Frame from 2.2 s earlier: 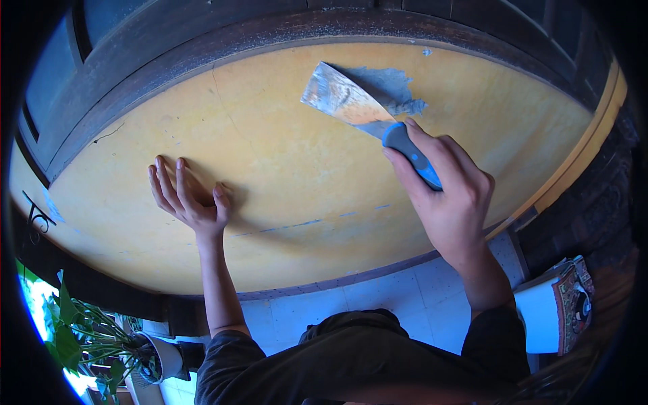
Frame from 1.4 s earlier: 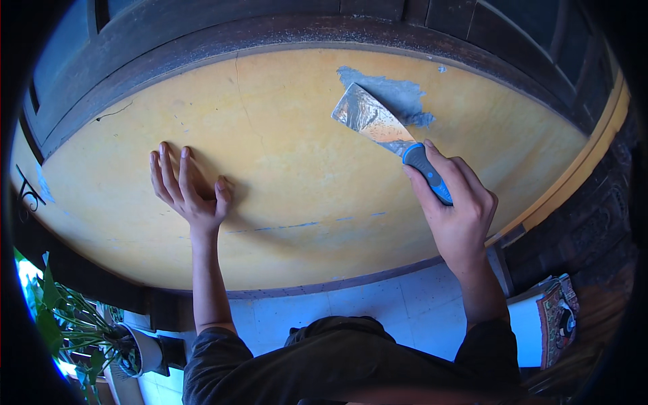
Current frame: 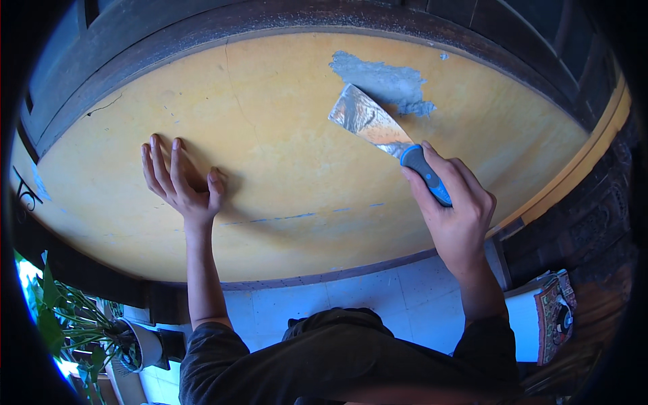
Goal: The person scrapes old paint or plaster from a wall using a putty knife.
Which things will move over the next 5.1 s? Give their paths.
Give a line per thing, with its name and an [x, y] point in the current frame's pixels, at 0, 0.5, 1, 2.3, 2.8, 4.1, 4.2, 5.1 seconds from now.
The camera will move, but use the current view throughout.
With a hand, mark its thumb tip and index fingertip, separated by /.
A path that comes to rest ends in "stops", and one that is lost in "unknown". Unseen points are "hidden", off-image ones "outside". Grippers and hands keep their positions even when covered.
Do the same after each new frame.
putty knife with blue and grey handle: [392, 140] [380, 132] [375, 130] [392, 128] [384, 124] [391, 133] [373, 113] [464, 327]
right hand: [409, 171]/[425, 143] [399, 168]/[415, 138] [392, 163]/[409, 136] [408, 160]/[426, 133] [399, 160]/[415, 129] [404, 161]/[422, 138] [391, 148]/[407, 123] [458, 331]/[457, 336]

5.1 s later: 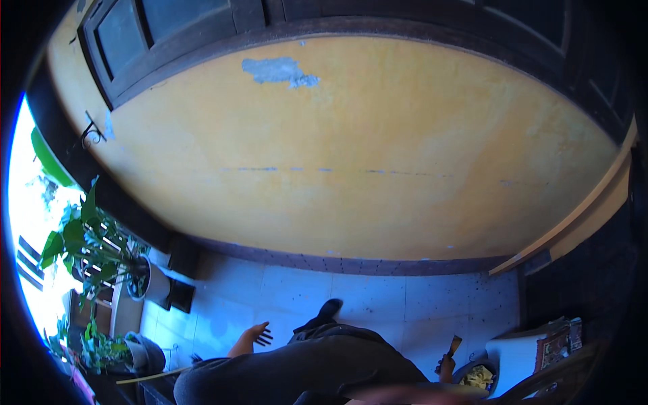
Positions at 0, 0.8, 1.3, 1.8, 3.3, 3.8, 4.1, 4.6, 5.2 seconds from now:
putty knife with blue and grey handle: [452, 350] [423, 300] [380, 317] [352, 263] [364, 211] [368, 133] [335, 108] [339, 93] [303, 103]
left hand: [271, 325]/[271, 332] [283, 196]/[263, 169] [289, 206]/[279, 177] [287, 157]/[273, 109] [302, 100]/[284, 59] [283, 104]/[262, 67] [238, 90]/[213, 64] [235, 86]/[212, 64] [234, 83]/[213, 61]
right hand: [444, 353]/[442, 358] [417, 310]/[418, 314] [373, 322]/[374, 327] [343, 274]/[343, 279] [366, 220]/[361, 227] [373, 153]/[372, 152] [343, 123]/[345, 120] [345, 106]/[349, 113] [310, 114]/[321, 118]

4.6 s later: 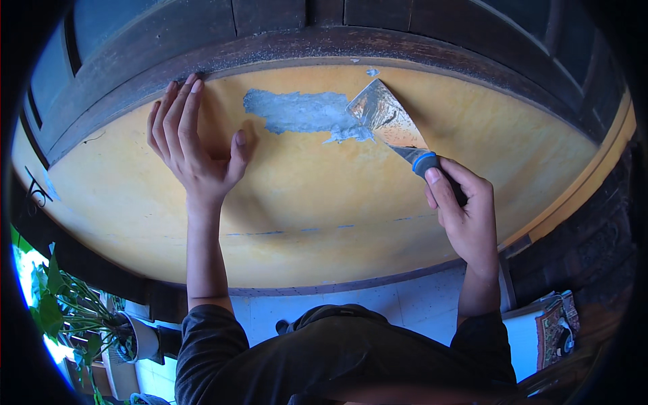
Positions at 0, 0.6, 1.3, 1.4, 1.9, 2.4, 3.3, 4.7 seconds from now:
putty knife with blue and grey handle: [411, 148] [355, 155] [345, 158] [335, 150] [337, 159] [343, 177] [339, 183] [337, 178]
left hand: [240, 122]/[197, 81] [238, 116]/[201, 74] [179, 238]/[149, 228] [182, 234]/[152, 221] stops
right hand: [427, 172]/[422, 176] [372, 176]/[382, 180] [356, 181]/[366, 182] [346, 179]/[356, 180] [342, 184]/[352, 186] [348, 204]/[358, 202] [347, 206]/[356, 204] [342, 204]/[352, 201]

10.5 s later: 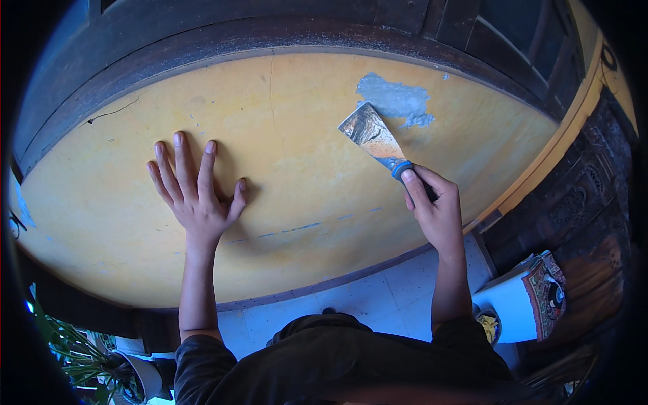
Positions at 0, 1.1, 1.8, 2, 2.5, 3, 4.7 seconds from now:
putty knife with blue and grey handle: [392, 157] [396, 159] [393, 152] [394, 156] [387, 152] [393, 160] [381, 249]
right hand: [404, 171]/[397, 176] [407, 173]/[403, 182] [403, 169]/[400, 171] [405, 173]/[400, 177] [401, 170]/[396, 172] [404, 176]/[400, 179] [381, 262]/[380, 267]

